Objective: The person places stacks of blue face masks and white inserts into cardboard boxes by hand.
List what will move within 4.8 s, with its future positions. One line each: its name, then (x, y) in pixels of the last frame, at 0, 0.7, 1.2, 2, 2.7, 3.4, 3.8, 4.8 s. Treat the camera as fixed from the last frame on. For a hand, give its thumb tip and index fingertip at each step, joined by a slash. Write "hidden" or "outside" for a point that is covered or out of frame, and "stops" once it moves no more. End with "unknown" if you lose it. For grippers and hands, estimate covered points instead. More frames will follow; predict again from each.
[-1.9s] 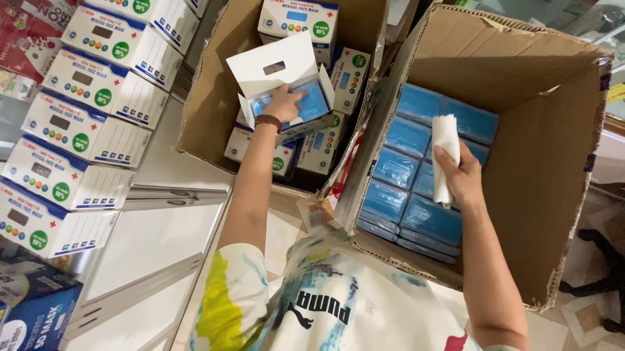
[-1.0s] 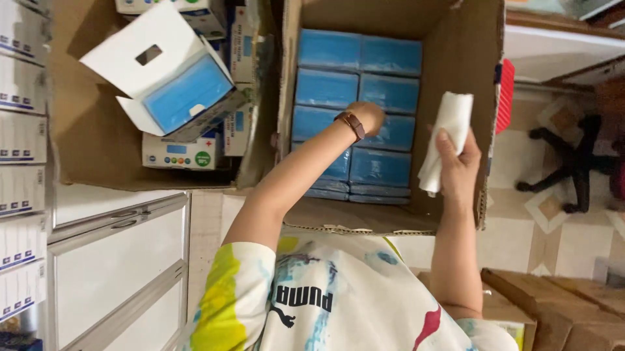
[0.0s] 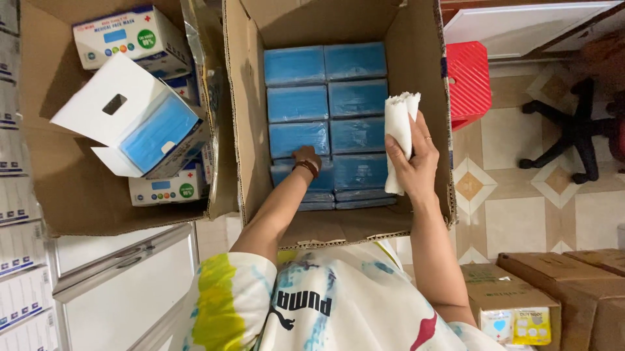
white cloth: (399, 138) (349, 134) (277, 172) (290, 123) (313, 139) (295, 114) (262, 148) (306, 150)
wrapped pack of blue face masks: (299, 173) (294, 161) (247, 152) (246, 134) (286, 139) (272, 148) (232, 134) (59, 146)
left hand: (314, 165)/(313, 161) (325, 120)/(331, 93) (263, 101)/(301, 88) (273, 104)/(292, 85) (302, 101)/(306, 77) (290, 98)/(320, 87) (251, 87)/(294, 71) (107, 101)/(67, 82)
right hand: (387, 137)/(402, 111) (347, 124)/(356, 90) (280, 188)/(259, 164) (299, 133)/(298, 98) (317, 141)/(329, 102) (299, 126)/(313, 86) (282, 157)/(278, 123) (319, 136)/(320, 132)

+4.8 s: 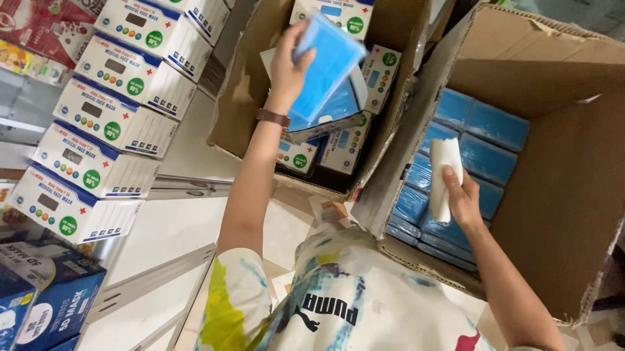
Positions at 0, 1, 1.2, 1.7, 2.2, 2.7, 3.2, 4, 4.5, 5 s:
white cloth: (445, 175) (418, 207) (417, 204) hidden hidden hidden hidden hidden hidden hidden
white medical face mask box: (327, 107) (327, 107) (327, 107) (314, 99) (314, 98) (316, 104) (315, 103) (313, 106) (312, 106) (312, 113)
wrapped pack of blue face masks: (325, 66) (314, 104) (311, 105) (297, 112) stops
left hand: (316, 51)/(303, 22) (329, 98)/(334, 81) (310, 94)/(317, 81) (278, 100)/(286, 90) (296, 98)/(303, 87) (298, 107)/(308, 95) (288, 105)/(303, 89) (297, 128)/(296, 116) (279, 104)/(263, 74) (273, 101)/(278, 94)
right hand: (448, 170)/(441, 167) (410, 186)/(424, 175) (430, 156)/(436, 143) (352, 101)/(355, 77) (371, 85)/(359, 76) (346, 128)/(332, 99) (345, 110)/(340, 84) (341, 106)/(349, 82) (353, 78)/(361, 72) (355, 77)/(351, 73)

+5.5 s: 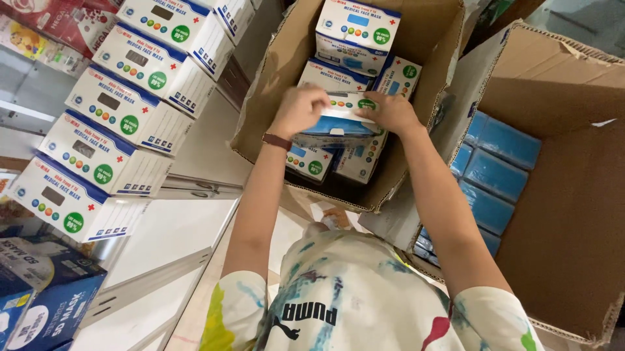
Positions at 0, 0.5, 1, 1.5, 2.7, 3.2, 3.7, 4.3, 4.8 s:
white medical face mask box: (339, 116) (338, 114) (338, 114) (338, 116) (335, 116) (337, 110) (336, 82) (341, 67) (340, 67)
left hand: (316, 100)/(323, 98) (335, 139)/(340, 134) (334, 145)/(334, 136) (313, 125)/(312, 119) (315, 134)/(320, 131) (337, 145)/(339, 99) (325, 105)/(340, 73) (333, 77)/(345, 58) (330, 82)/(337, 56)
right hand: (354, 115)/(367, 96) (354, 128)/(368, 98) (355, 128)/(370, 97) (356, 133)/(369, 97) (359, 137)/(372, 92) (358, 133)/(364, 95) (370, 157)/(371, 137) stops

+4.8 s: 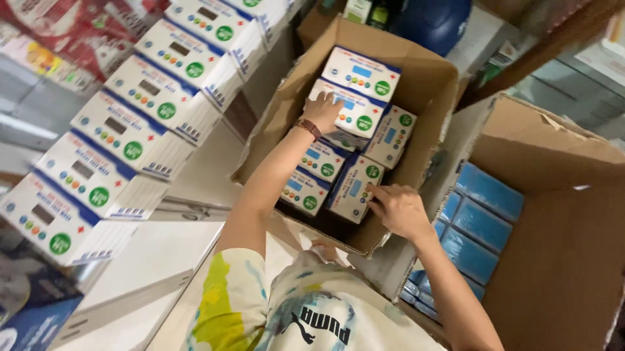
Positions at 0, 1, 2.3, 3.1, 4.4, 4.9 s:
white cloth: hidden hidden (427, 256) (427, 256) (406, 242) (447, 234)
white medical face mask box: outside outside (457, 120) (416, 155) (467, 170) (471, 174)
left hand: (333, 123)/(341, 101) outside (425, 145)/(433, 127) (468, 182)/(459, 141) (429, 205)/(442, 181) (431, 210)/(441, 166)
right hand: (370, 204)/(370, 187) (366, 211)/(363, 188) (480, 187)/(465, 158) (505, 184)/(484, 171) (383, 241)/(395, 215) (425, 229)/(429, 210)

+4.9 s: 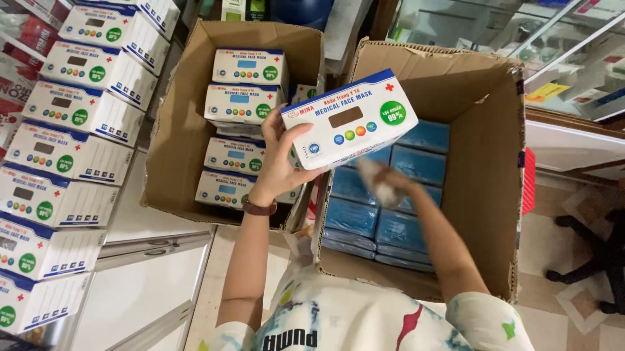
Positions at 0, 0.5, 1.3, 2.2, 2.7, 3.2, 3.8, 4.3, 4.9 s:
white cloth: (377, 181) (355, 117) (447, 107) (336, 210) (396, 130) (429, 117) (402, 134) (363, 183) (440, 137)
white medical face mask box: (350, 121) (351, 132) (350, 122) (323, 126) (308, 133) (336, 113) (342, 148) (355, 149) (329, 137)
left hand: (324, 168)/(306, 125) (336, 176)/(314, 130) (330, 152)/(304, 115) (267, 129)/(272, 102) (252, 140)/(262, 106) (283, 141)/(284, 102) (289, 188)/(278, 119) (351, 199)/(305, 134) (265, 129)/(273, 105)
right hand: (369, 184)/(372, 165) (354, 149)/(369, 94) (448, 94)/(439, 88) (346, 213)/(338, 194) (371, 136)/(377, 102) (429, 113)/(411, 100) (397, 129)/(399, 117) (344, 198)/(333, 171) (429, 127)/(431, 113)

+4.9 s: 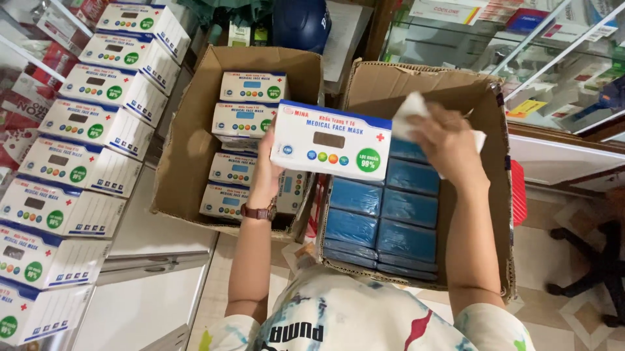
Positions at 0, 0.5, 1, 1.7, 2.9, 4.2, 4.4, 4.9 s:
white cloth: (425, 122) (430, 140) (448, 148) (462, 169) (375, 173) (389, 198) (388, 200) (384, 188)
white medical face mask box: (330, 141) (322, 144) (326, 140) (336, 141) (245, 123) (273, 153) (271, 154) (263, 148)
left hand: (272, 132)/(279, 114) (263, 125)/(271, 106) (303, 136)/(278, 96) (280, 127)/(280, 96) (189, 122)/(184, 122) (243, 164)/(238, 147) (234, 167)/(236, 150) (335, 166)/(331, 149)
right hand: (421, 128)/(421, 115) (394, 147)/(384, 128) (389, 156)/(364, 115) (401, 178)/(387, 139) (373, 175)/(375, 130) (391, 176)/(389, 174) (389, 178)/(387, 175) (392, 171)/(378, 169)

